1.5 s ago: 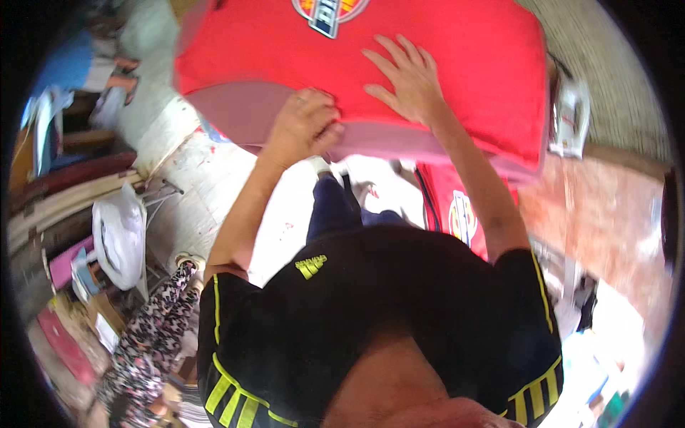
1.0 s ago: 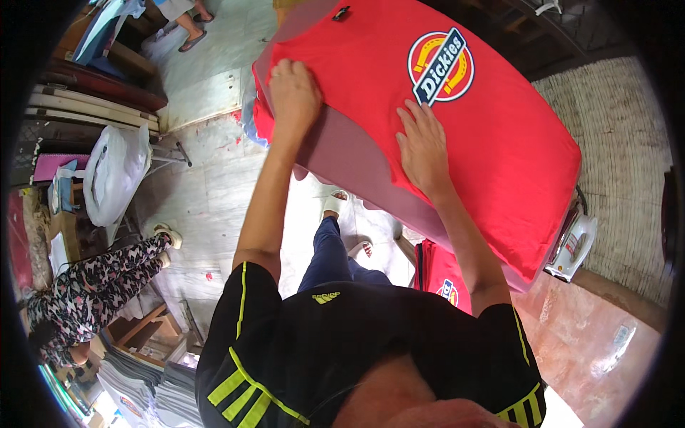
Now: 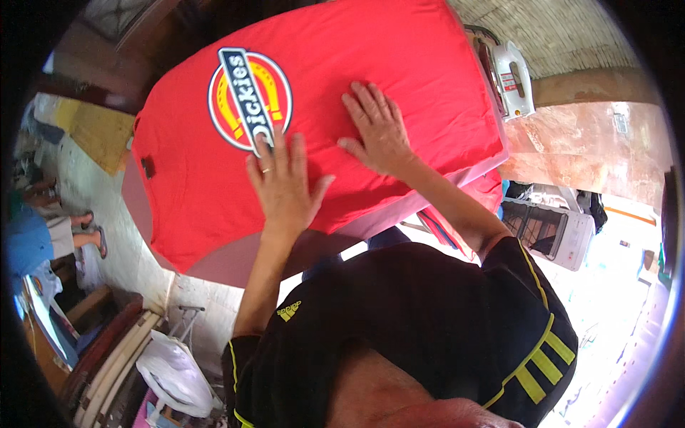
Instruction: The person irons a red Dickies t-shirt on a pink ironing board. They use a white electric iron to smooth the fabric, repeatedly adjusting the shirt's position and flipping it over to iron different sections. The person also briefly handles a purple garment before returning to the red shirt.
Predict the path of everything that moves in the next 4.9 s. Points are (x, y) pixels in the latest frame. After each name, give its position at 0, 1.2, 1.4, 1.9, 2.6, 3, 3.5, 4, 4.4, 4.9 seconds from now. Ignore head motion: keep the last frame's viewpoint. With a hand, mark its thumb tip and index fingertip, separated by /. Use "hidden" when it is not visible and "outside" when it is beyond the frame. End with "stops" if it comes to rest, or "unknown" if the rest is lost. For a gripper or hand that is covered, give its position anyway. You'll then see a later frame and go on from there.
white electric iron: (510, 80) (510, 80) (510, 80) (510, 80) (500, 78) (524, 98) (374, 87) (337, 64) (439, 27) (470, 40)
red Dickies sleeveless shirt: (316, 123) (335, 137) (331, 127) (347, 121) (331, 112) stops
left hand: (325, 172)/(290, 133) (461, 181)/(459, 158) (385, 147)/(363, 119) (448, 159)/(440, 125) (479, 187)/(486, 155) (441, 155)/(426, 119) (365, 162)/(332, 133) (318, 115)/(282, 90) (320, 117)/(291, 88) (317, 124)/(289, 96)
right hand: (337, 141)/(345, 96) (445, 109)/(454, 82) (455, 156)/(457, 125) (489, 144)/(490, 135) (506, 72)/(502, 70) (529, 83)/(524, 90) (372, 65)/(379, 65) (326, 34)/(343, 38) outside/(448, 10) (476, 16)/(480, 28)

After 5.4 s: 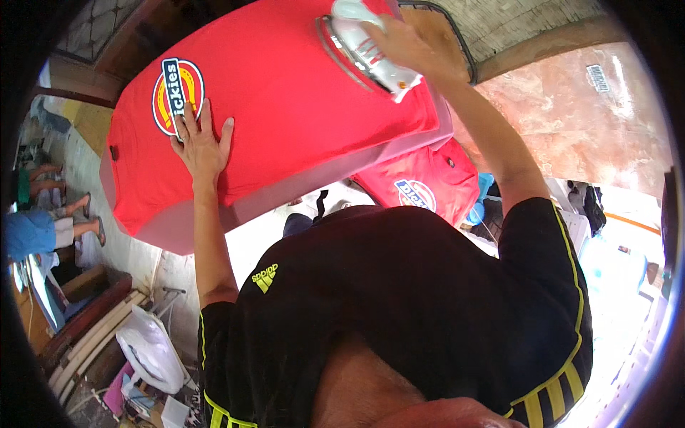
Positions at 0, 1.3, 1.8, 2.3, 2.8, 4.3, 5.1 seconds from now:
white electric iron: (367, 50) (258, 153) (290, 161) (259, 148) (239, 172) (322, 136) (425, 110)
red Dickies sleeveless shirt: (268, 107) (268, 107) (249, 130) (243, 137) (234, 144) (273, 96) (273, 96)
left hand: (230, 121)/(205, 101) (172, 185)/(150, 185) (240, 195)/(230, 193) (236, 202)/(233, 195) (216, 188)/(208, 174) (261, 137)/(239, 118) (392, 158)/(390, 139)
right hand: (365, 26)/(380, 20) (244, 149)/(254, 132) (280, 141)/(297, 146) (245, 122)/(260, 132) (236, 152)/(244, 160) (333, 141)/(339, 118) (437, 112)/(434, 96)

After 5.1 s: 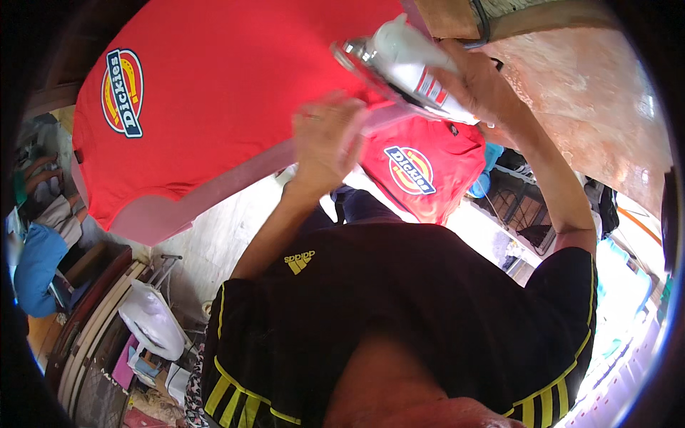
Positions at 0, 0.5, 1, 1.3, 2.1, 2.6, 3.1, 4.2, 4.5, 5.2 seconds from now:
white electric iron: (410, 71) outside outside outside outside (399, 12) (399, 23) (305, 87) (184, 58) (361, 69)
left hand: (365, 133)/(362, 108) (284, 103)/(249, 67) (296, 101)/(269, 58) (298, 102)/(272, 57) (283, 82)/(241, 53) (271, 96)/(226, 74) (220, 131)/(177, 126) (216, 134)/(182, 126) (218, 142)/(189, 129) (267, 82)/(234, 49)
right hand: (426, 75)/(425, 52) outside outside outside outside outside outside (295, 65)/(316, 53) (160, 42)/(186, 29) (383, 56)/(396, 44)

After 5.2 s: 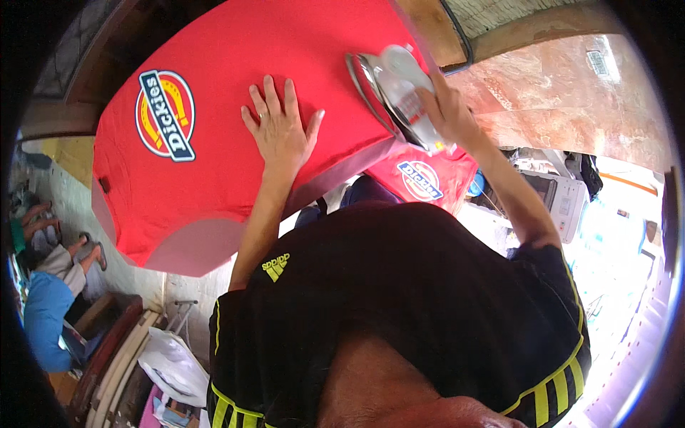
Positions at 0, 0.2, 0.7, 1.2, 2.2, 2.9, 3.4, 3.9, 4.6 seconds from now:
white electric iron: (398, 100) (434, 107) (435, 25) (435, 33) (453, 40) stops
red Dickies sleeveless shirt: (252, 112) (252, 112) (252, 112) (252, 112) (273, 122) (288, 107) (292, 97) (298, 111) (276, 119)
left hand: (317, 111)/(286, 80) (318, 115)/(289, 83) (308, 120)/(282, 86) (313, 114)/(292, 82) (415, 23)/(417, 20) (365, 38)/(371, 14) (366, 45)/(367, 20) (373, 138)/(355, 106) (249, 208)/(238, 216)
right hand: (416, 89)/(422, 79) (453, 98)/(454, 91) (444, 5)/(449, 13) (444, 21)/(441, 10) (394, 57)/(378, 49) (399, 101)/(382, 98) (431, 91)/(418, 77) (422, 92)/(419, 76) (458, 30)/(472, 15)

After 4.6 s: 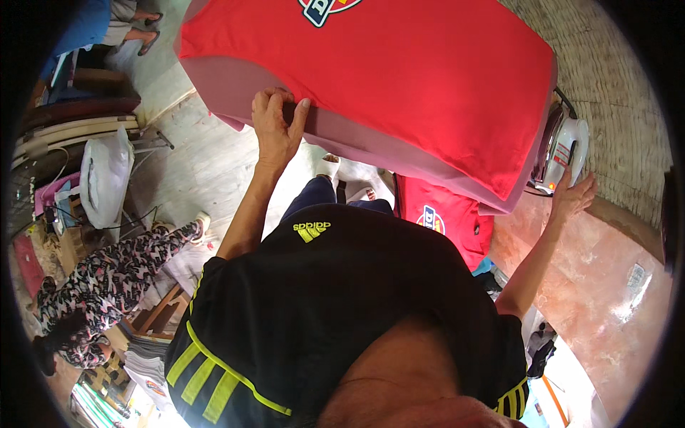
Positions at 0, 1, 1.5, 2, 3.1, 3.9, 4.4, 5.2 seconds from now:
white electric iron: (561, 152) (497, 149) (341, 111) (343, 87) (306, 84) (224, 50) (263, 48) (380, 107)
red Dickies sleeveless shirt: (401, 70) (386, 62) (372, 67) (373, 56) (391, 49) (326, 11) (391, 43) (402, 59)
left hand: (307, 103)/(292, 99) (300, 90)/(293, 87) (301, 97)/(294, 94) (301, 102)/(296, 99) (203, 35)/(192, 45) (187, 43)/(196, 48) (196, 21)/(197, 24) (205, 16)/(196, 26)
right hand: (568, 164)/(586, 166) (518, 140)/(514, 136) (328, 91)/(349, 89) (330, 72)/(352, 76) (285, 69)/(305, 61) (198, 43)/(216, 34) (219, 31)/(254, 26) (367, 88)/(386, 86)

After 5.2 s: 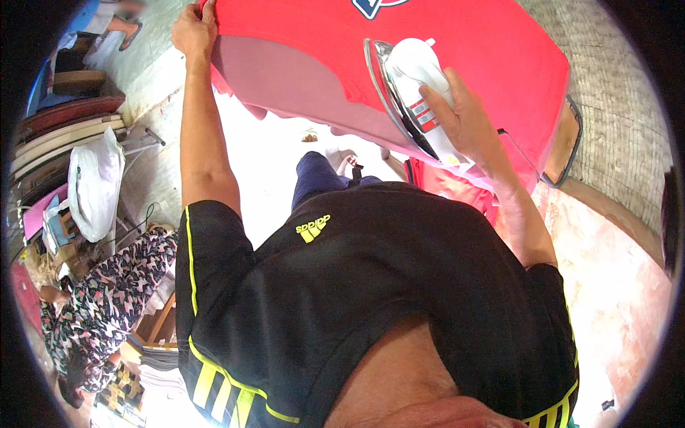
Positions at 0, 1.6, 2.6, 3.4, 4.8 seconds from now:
white electric iron: (417, 103) (218, 29) outside (448, 77) (484, 69)
red Dickies sleeveless shirt: (428, 53) outside outside (377, 29) (387, 38)
left hand: (211, 1)/(200, 12) (191, 13)/(190, 20) (214, 6)/(199, 18) (313, 5)/outside (337, 93)/(334, 79)
right hand: (419, 88)/(429, 85) (212, 24)/(238, 17) outside (465, 63)/(464, 72) (505, 25)/(499, 44)

